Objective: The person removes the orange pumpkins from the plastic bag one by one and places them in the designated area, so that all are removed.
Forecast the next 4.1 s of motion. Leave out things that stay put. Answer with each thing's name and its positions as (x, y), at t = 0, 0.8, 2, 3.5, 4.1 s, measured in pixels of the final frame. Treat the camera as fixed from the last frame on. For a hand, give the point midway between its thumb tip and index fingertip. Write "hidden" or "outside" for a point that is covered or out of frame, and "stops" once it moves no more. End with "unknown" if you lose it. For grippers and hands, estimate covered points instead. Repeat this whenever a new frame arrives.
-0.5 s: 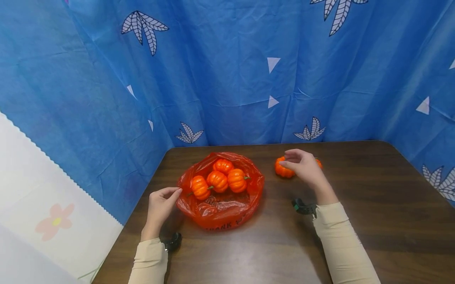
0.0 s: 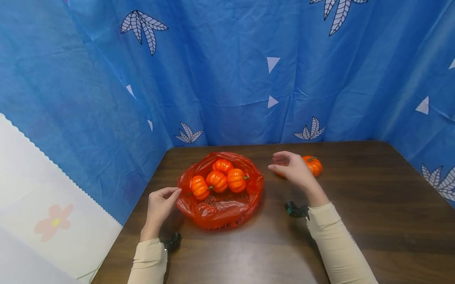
right hand: (272, 161) (260, 166) (235, 169) (238, 176) (238, 180)

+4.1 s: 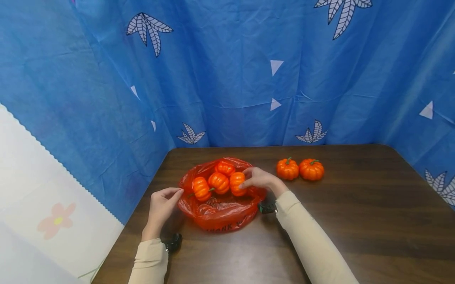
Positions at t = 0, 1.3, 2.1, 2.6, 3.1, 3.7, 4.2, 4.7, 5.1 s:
small orange pumpkin: (239, 184) (238, 179) (246, 175) (252, 170) (256, 168) (262, 168) (268, 166) (272, 164) (278, 162)
right hand: (240, 182) (240, 175) (249, 173) (255, 168) (260, 166) (266, 164) (271, 162) (276, 161) (283, 158)

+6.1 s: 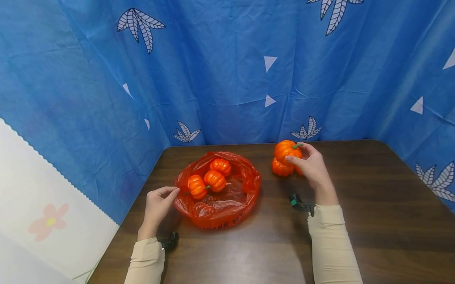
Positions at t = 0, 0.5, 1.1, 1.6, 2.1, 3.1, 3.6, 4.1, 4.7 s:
small orange pumpkin: (287, 153) (294, 152) (302, 150) (309, 149) (317, 148) (329, 150) (332, 154) (334, 158) (335, 161)
right hand: (293, 150) (301, 147) (310, 146) (318, 145) (326, 144) (338, 148) (341, 151) (343, 156) (344, 159)

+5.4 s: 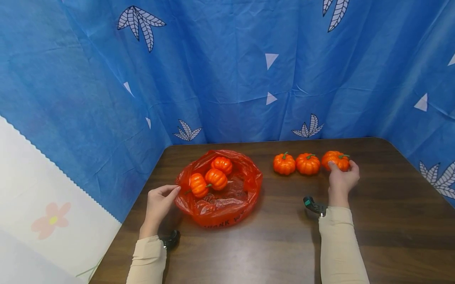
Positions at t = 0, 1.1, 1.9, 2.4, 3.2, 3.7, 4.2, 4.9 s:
right hand: (345, 161) (345, 164) (343, 163) (342, 163) (345, 163) (349, 155) (323, 138) (280, 140)

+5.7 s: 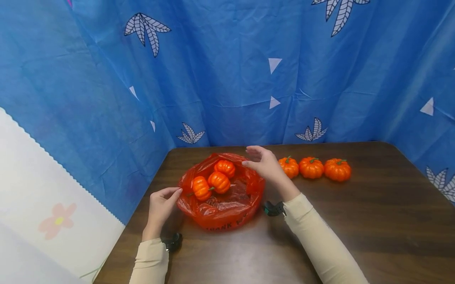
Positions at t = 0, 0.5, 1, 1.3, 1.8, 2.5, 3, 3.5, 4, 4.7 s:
right hand: (244, 156) (229, 161) (222, 170) (219, 174) (218, 177) (216, 180) (218, 180) (220, 176) (223, 176) (229, 175)

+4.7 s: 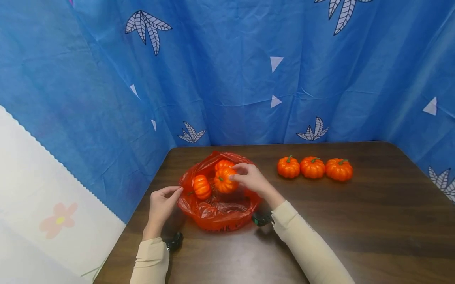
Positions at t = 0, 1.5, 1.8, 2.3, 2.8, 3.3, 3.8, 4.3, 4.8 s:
small orange pumpkin: (226, 181) (254, 172) (260, 172) (269, 174) (276, 177) (280, 181) (286, 185) (289, 188) (290, 187)
right hand: (230, 174) (262, 164) (268, 164) (276, 167) (283, 169) (287, 173) (293, 177) (295, 179) (298, 179)

